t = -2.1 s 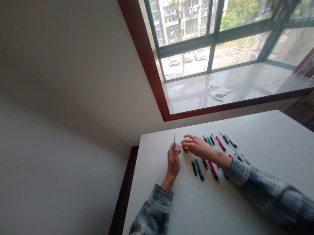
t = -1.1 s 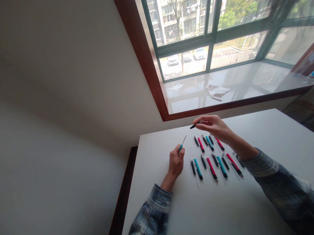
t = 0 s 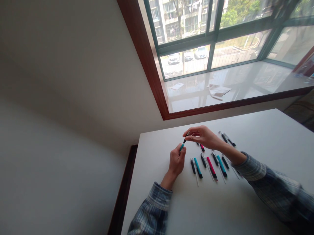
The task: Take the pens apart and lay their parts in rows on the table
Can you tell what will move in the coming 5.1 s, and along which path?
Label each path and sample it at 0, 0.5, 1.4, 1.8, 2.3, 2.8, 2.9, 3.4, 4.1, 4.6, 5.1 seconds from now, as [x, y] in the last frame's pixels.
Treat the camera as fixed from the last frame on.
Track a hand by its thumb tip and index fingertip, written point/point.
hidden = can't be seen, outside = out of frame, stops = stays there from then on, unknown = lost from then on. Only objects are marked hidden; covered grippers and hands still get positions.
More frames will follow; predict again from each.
black pen grip section: [185, 140] [185, 141] [186, 143] [186, 145] [188, 144] [187, 145] [188, 144] [188, 146] [186, 147] [186, 143] [183, 140]
left hand: [185, 146]/[183, 154] [186, 146]/[187, 152] [186, 147]/[187, 152] [186, 148]/[189, 147] [187, 148]/[187, 153] [187, 148]/[187, 153] [187, 148]/[187, 153] [188, 149]/[188, 153] [188, 149]/[188, 153] [185, 147]/[187, 152] [182, 144]/[185, 151]
right hand: [185, 139]/[183, 138] [185, 141]/[185, 141] [187, 140]/[189, 140] [188, 142]/[189, 140] [189, 142]/[190, 141] [187, 143]/[193, 143] [188, 144]/[190, 142] [189, 144]/[193, 144] [187, 146]/[191, 144] [186, 145]/[185, 142] [185, 142]/[178, 141]

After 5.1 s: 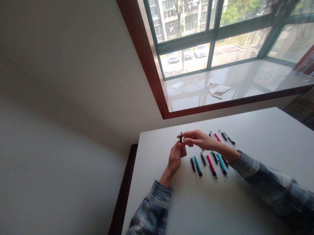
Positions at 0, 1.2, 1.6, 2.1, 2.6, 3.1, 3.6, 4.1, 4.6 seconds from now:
teal pen: [181, 141] [191, 135] [191, 137] [187, 135] [176, 137] [181, 145] [180, 147] [186, 148] [186, 148]
left hand: [181, 143]/[184, 150] [185, 144]/[182, 135] [186, 147]/[185, 141] [176, 142]/[175, 139] [167, 136]/[165, 131] [179, 143]/[179, 140] [176, 142]/[173, 137] [182, 146]/[183, 140] [189, 152]/[191, 150]
right hand: [184, 141]/[177, 139] [192, 124]/[191, 127] [191, 127]/[190, 129] [191, 127]/[190, 129] [184, 146]/[182, 144] [182, 153]/[180, 151] [177, 154]/[175, 148] [190, 145]/[189, 145] [199, 159]/[197, 158]

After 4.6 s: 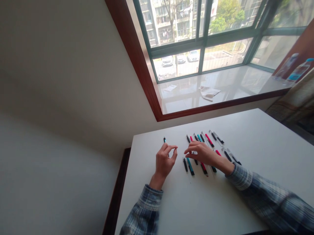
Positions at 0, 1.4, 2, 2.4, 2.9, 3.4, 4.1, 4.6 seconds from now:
black pen grip section: [185, 165] [178, 152] [179, 152] [179, 153] [180, 153] stops
left hand: [177, 150]/[179, 149] [179, 155]/[183, 149] [181, 154]/[182, 150] [182, 154]/[183, 150] [182, 154]/[183, 150] [183, 154]/[184, 151] stops
right hand: [186, 156]/[185, 156] [188, 149]/[187, 148] [188, 151]/[186, 149] [188, 151]/[186, 150] [188, 151]/[187, 153] [188, 152]/[189, 154] [188, 153]/[189, 156] [187, 152]/[192, 159]

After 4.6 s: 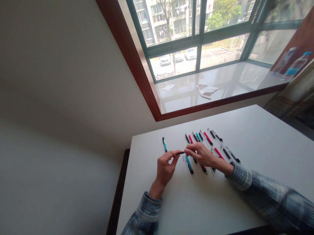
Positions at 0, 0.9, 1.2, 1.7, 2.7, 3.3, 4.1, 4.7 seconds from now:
black pen grip section: [180, 153] [165, 151] [166, 150] [170, 158] [168, 158] [169, 159] [173, 161] [172, 160]
teal pen barrel: [189, 164] [188, 162] [186, 160] [177, 157] [173, 152] [173, 153] [177, 154] [177, 154]
small white pen clicker piece: hidden hidden hidden [185, 160] [185, 159] [186, 151] [180, 148] [179, 149]
left hand: [180, 155]/[182, 151] [167, 149]/[166, 151] [171, 150]/[170, 154] [179, 154]/[179, 156] [177, 154]/[177, 154] [175, 156]/[175, 160] [179, 157]/[178, 162] [179, 157]/[179, 160]
right hand: [184, 151]/[189, 157] [192, 178]/[182, 156] [190, 173]/[181, 154] [179, 169]/[173, 152] [188, 159]/[189, 159] [189, 152]/[188, 153] [181, 148]/[178, 147] [180, 149]/[177, 149]

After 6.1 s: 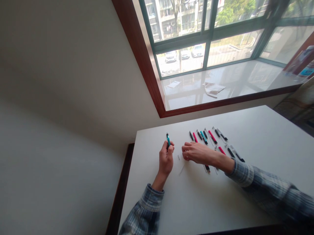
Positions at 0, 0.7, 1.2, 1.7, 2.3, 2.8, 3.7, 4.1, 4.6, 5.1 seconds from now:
teal pen barrel: [169, 142] [170, 147] [165, 145] [165, 145] [168, 148] [169, 148] [170, 148] [173, 150] [178, 152] [179, 151]
thin white ink refill: [184, 166] [179, 143] [175, 135] [175, 135] [180, 141] [181, 141] [180, 143] [183, 140] [182, 143] [180, 143]
small pen spring: [179, 157] [179, 157] [179, 157] [179, 153] [187, 133] [186, 134] hidden hidden hidden hidden
left hand: [172, 145]/[174, 147] [177, 146]/[176, 150] [172, 142]/[173, 147] [172, 142]/[173, 146] [175, 146]/[175, 150] [176, 147]/[176, 151] [178, 147]/[178, 151] [179, 148]/[181, 152] [183, 151]/[185, 156] [183, 150]/[189, 154]
right hand: [186, 157]/[188, 160] [186, 144]/[184, 145] [181, 156]/[178, 157] [181, 151]/[180, 152] [188, 131]/[188, 131] [187, 133]/[186, 133] [183, 139]/[182, 138] [187, 132]/[186, 131] [184, 136]/[183, 135] [181, 142]/[181, 144]

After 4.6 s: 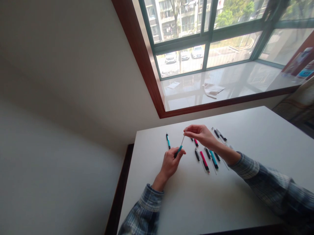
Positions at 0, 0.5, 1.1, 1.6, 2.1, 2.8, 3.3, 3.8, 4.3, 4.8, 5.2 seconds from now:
black pen grip section: hidden hidden hidden [179, 149] [179, 138] [190, 127] [186, 129] [187, 130] [185, 133] [181, 139] [181, 141]
teal pen barrel: [179, 151] [179, 149] [179, 149] [178, 142] [177, 146] stops
thin white ink refill: [183, 140] [181, 141] [181, 138] [176, 131] [176, 133] [180, 139] [180, 139] [181, 140] [181, 141] hidden hidden
left hand: [184, 150]/[186, 154] [184, 149]/[189, 153] [187, 153]/[187, 152] [187, 151]/[186, 144] [186, 153]/[184, 146] [179, 147]/[182, 153] stops
right hand: [185, 134]/[184, 133] [181, 141]/[182, 143] [180, 143]/[182, 143] [178, 150]/[177, 150] [181, 140]/[180, 138] [188, 130]/[185, 124] [189, 127]/[188, 128] [189, 131]/[187, 121] [187, 134]/[184, 126] [183, 141]/[180, 134] [181, 141]/[178, 134]

